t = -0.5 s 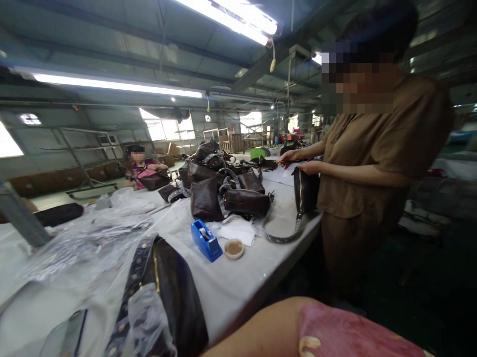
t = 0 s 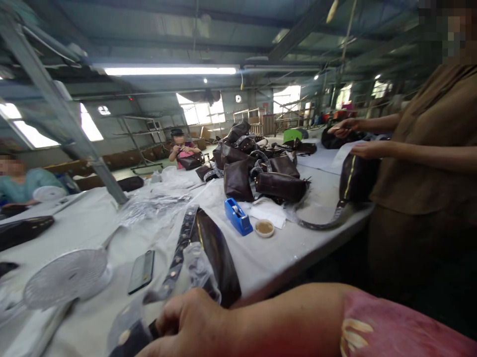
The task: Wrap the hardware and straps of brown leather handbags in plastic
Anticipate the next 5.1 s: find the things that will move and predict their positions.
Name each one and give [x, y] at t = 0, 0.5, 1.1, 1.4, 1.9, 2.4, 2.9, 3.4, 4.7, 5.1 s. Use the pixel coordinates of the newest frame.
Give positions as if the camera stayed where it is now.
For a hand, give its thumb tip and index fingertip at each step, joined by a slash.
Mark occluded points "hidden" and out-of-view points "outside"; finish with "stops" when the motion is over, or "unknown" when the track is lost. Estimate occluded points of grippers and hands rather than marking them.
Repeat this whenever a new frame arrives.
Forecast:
brown leather handbag with studded strap: [212, 258] [204, 263] [187, 268] [186, 270] [183, 269] [188, 268] [179, 266] [188, 290] [209, 256] [210, 256]
clear plastic strap sleeve: [133, 322] [136, 331] [132, 334] [122, 354] [146, 310] [148, 300] [148, 295] [162, 252] [188, 214] [193, 212]
right hand: outside outside outside outside outside outside [145, 355]/outside [155, 290]/[162, 301] [193, 234]/[193, 237] [195, 217]/[204, 220]

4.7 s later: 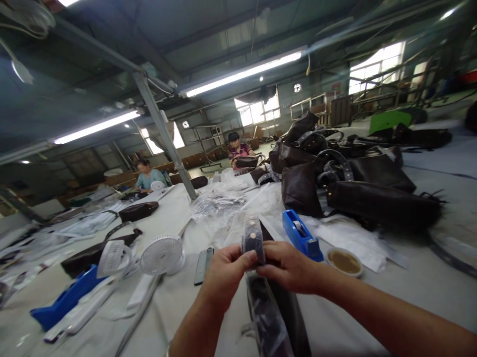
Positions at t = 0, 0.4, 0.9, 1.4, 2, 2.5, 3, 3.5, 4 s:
brown leather handbag with studded strap: [282, 312] [280, 305] [278, 303] [278, 300] [281, 309] [285, 326] outside outside outside
clear plastic strap sleeve: [253, 238] [256, 233] [253, 233] [255, 232] [259, 235] [268, 243] [275, 312] [272, 315] [273, 308]
left hand: [259, 254]/[258, 261] [257, 259]/[258, 266] [256, 238]/[252, 252] [257, 250]/[256, 259] [244, 249]/[249, 261] [263, 326]/[268, 329] outside outside outside
right hand: [259, 268]/[259, 269] [260, 243]/[269, 246] [259, 258]/[261, 262] [255, 240]/[262, 245] [256, 248]/[257, 251] [265, 255]/[272, 259] outside outside outside

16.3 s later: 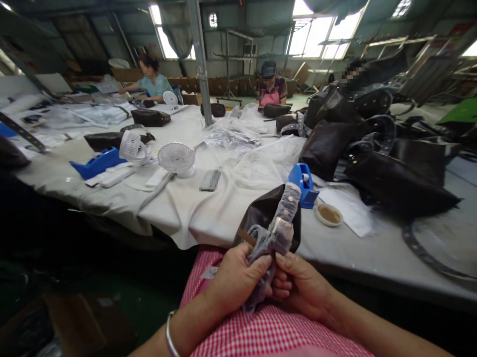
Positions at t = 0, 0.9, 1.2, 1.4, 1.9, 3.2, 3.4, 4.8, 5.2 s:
clear plastic strap sleeve: [288, 205] [298, 206] [297, 209] [302, 215] [305, 217] [302, 218] [302, 215] hidden hidden
small paper wrapping strip: [247, 237] [252, 243] [252, 247] [273, 273] hidden [265, 264] [265, 262] hidden hidden
left hand: [273, 256]/[266, 258] [275, 263]/[271, 285] [273, 269]/[274, 290] [269, 286]/[273, 300] [278, 268]/[277, 295] [274, 263]/[272, 287] [272, 262]/[274, 284] unknown
right hand: [276, 256]/[279, 268] [275, 264]/[271, 269] [270, 268]/[273, 269] [266, 265]/[270, 267] [267, 261]/[252, 248] [276, 273]/[268, 274] [280, 277]/[268, 271] unknown

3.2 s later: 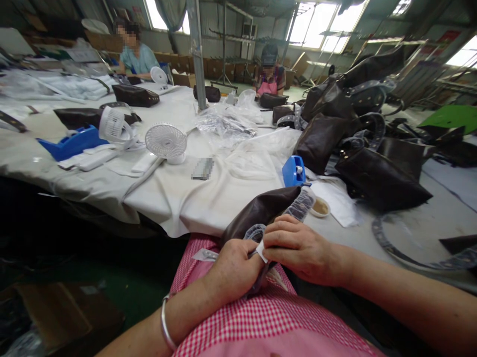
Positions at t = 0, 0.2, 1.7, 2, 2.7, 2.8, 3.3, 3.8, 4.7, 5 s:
brown leather handbag with studded strap: [259, 216] [258, 216] hidden hidden hidden [276, 218] [266, 211] [263, 215] [270, 214] [272, 214]
clear plastic strap sleeve: [300, 206] [300, 204] hidden hidden hidden [291, 198] [300, 199] [300, 203] [298, 201] [297, 197]
small paper wrapping strip: [261, 251] [261, 249] hidden hidden hidden [260, 232] [278, 233] [276, 235] [275, 234] [272, 228]

